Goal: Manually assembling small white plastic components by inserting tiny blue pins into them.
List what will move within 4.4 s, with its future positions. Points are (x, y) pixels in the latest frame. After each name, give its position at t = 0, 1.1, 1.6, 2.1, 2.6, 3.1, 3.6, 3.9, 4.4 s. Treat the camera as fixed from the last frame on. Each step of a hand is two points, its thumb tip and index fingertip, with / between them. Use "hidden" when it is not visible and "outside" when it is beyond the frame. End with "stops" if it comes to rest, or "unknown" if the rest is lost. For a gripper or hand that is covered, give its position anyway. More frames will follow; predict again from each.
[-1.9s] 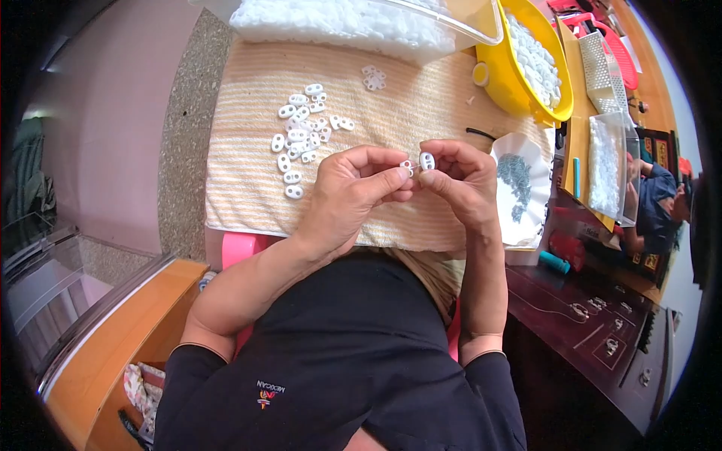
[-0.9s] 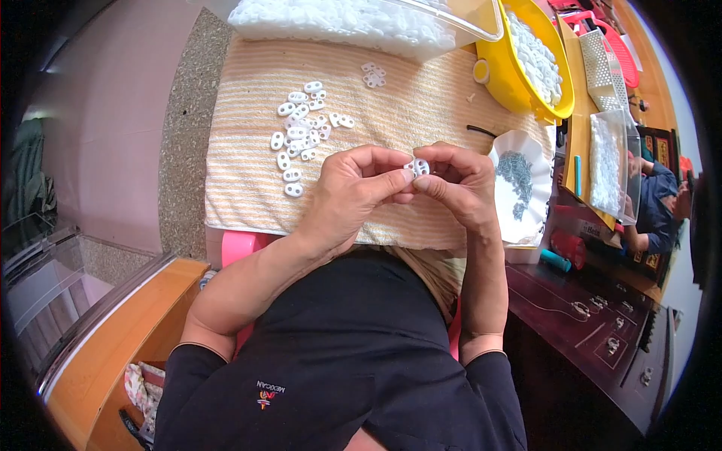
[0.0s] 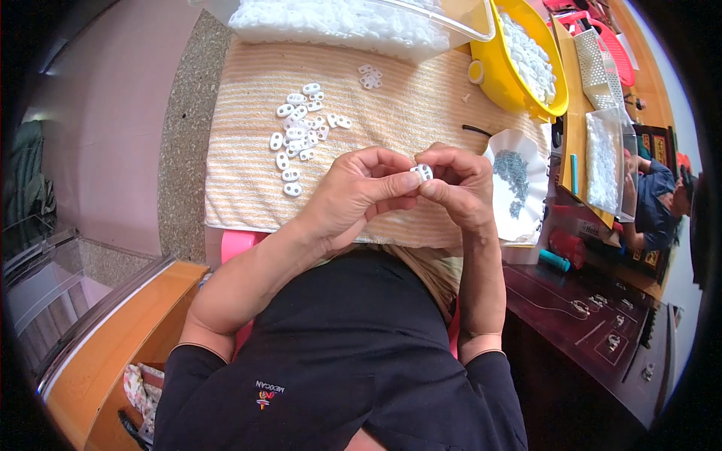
white oval plastic housing: (424, 173) (426, 185) (497, 137) hidden hidden hidden hidden hidden hidden
small white two-hole plastic insert: (343, 122) (343, 122) (343, 122) (343, 122) (342, 122) (371, 139) (407, 162) (417, 176) (431, 189)
left hand: (411, 174)/(413, 169) (415, 184)/(411, 184) (409, 168)/(419, 172) (434, 204)/(435, 198) (450, 254)/(441, 246) (410, 167)/(407, 160) (403, 162)/(409, 154) (410, 169)/(415, 166) (426, 190)/(431, 186)
right hand: (420, 187)/(417, 160) (417, 205)/(422, 175) (482, 145)/(503, 126) (507, 88)/(518, 73) (360, 132)/(359, 117) (394, 131)/(397, 123) (408, 172)/(413, 154) (420, 179)/(421, 169) (436, 189)/(437, 185)

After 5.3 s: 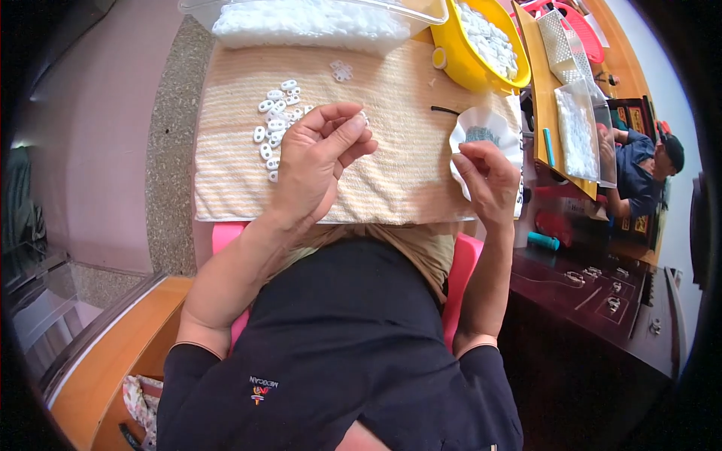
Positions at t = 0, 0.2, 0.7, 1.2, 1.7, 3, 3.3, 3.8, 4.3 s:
small white two-hole plastic insert: (363, 118) (365, 117) (371, 124) (373, 130) hidden (388, 144) stops
right hand: (460, 159)/(463, 151) (472, 158)/(477, 150) (491, 163)/(496, 152) (488, 157)/(494, 141) (491, 155)/(492, 147) (427, 151)/(423, 148) (400, 147)/(396, 140) (396, 151)/(392, 144) (394, 154)/(390, 148)

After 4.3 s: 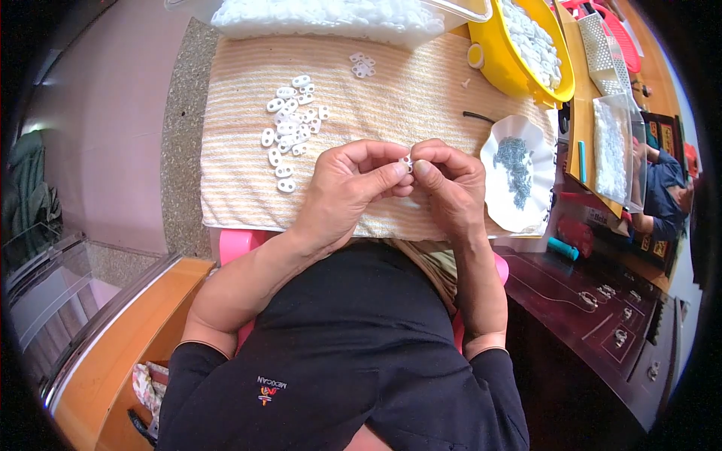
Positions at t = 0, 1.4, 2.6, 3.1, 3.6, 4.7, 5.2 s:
small white two-hole plastic insert: (407, 163) (408, 162) (434, 193) (430, 190) (423, 179) (401, 154) (391, 146)
tiny blue pin: (413, 163) (416, 161) (444, 190) (440, 187) (433, 175) (410, 149) (400, 143)
left hand: (401, 166)/(406, 155) (403, 164)/(407, 155) (422, 205)/(428, 182) (422, 200)/(427, 181) (414, 188)/(420, 173) (392, 157)/(396, 146) (382, 146)/(388, 139)
right hand: (418, 166)/(413, 158) (423, 163)/(416, 158) (311, 134)/(303, 119) (312, 140)/(315, 127) (409, 126)/(407, 115) (404, 143)/(392, 126) (413, 141)/(411, 120)

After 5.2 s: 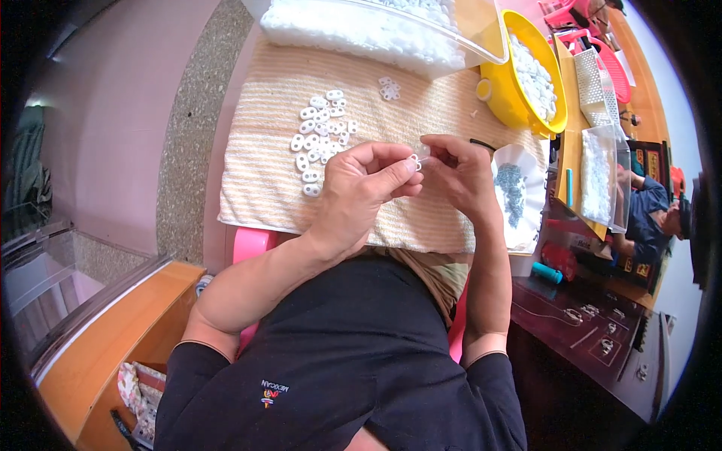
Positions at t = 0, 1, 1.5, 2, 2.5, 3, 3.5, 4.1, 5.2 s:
small white two-hole plastic insert: (415, 162) (415, 172) (416, 173) (416, 174) (417, 174) (418, 174) (417, 176) (426, 178) hidden
white oval plastic housing: (425, 151) (427, 170) (430, 170) (431, 171) (429, 172) (426, 174) (426, 176) (434, 177) (434, 188)
left hand: (409, 161)/(412, 156) (410, 170)/(413, 165) (410, 171)/(412, 165) (412, 171)/(413, 165) (414, 172)/(415, 166) (414, 172)/(415, 168) (414, 173)/(416, 170) (419, 177)/(422, 173) (431, 188)/(424, 189)
right hand: (426, 161)/(427, 142) (427, 182)/(422, 155) (431, 180)/(426, 155) (432, 182)/(426, 158) (431, 183)/(425, 159) (426, 185)/(420, 161) (425, 187)/(420, 162) (434, 190)/(426, 162) (436, 206)/(433, 180)

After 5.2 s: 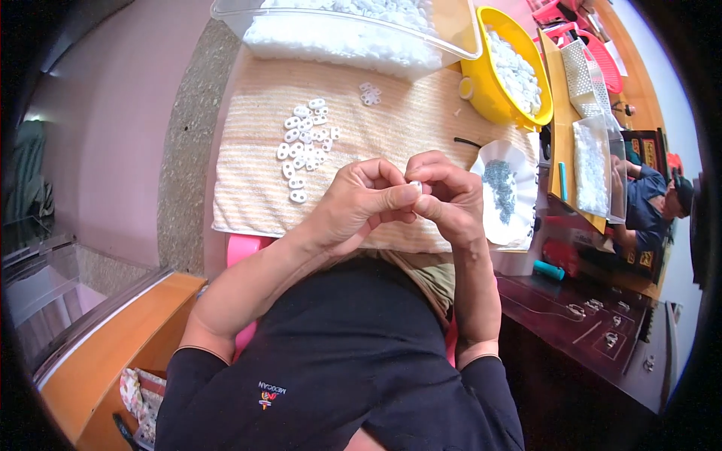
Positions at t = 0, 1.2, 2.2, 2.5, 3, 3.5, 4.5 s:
small white two-hole plastic insert: (334, 133) (334, 133) (404, 162) (406, 169) (414, 187) (417, 188) (418, 192)
left hand: (411, 187)/(405, 189) (440, 235)/(430, 234) (403, 170)/(401, 166) (393, 166)/(402, 170) (407, 187)/(410, 181) (413, 191)/(413, 186) (414, 195)/(414, 190)
right hand: (417, 205)/(414, 179) (354, 143)/(353, 130) (409, 167)/(402, 156) (408, 186)/(408, 171) (434, 205)/(433, 183) (488, 190)/(493, 177) (487, 182)/(490, 178)

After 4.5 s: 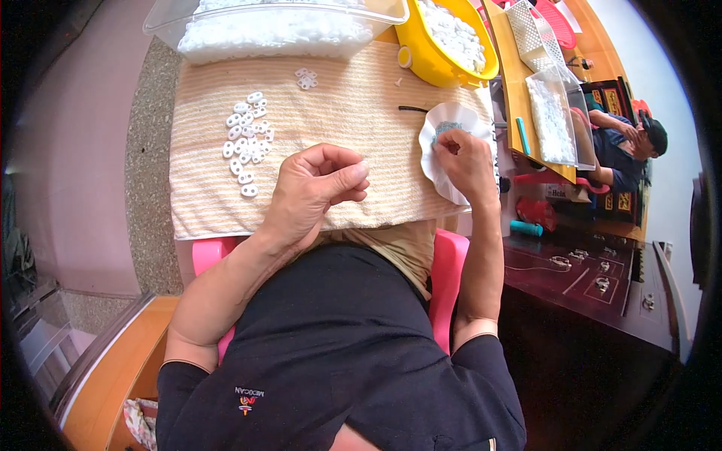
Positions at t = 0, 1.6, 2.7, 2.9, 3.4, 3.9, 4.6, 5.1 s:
right hand: (441, 146)/(444, 141) (426, 160)/(422, 157) (384, 171)/(377, 166) (385, 170)/(378, 165) (384, 173)/(378, 168) stops

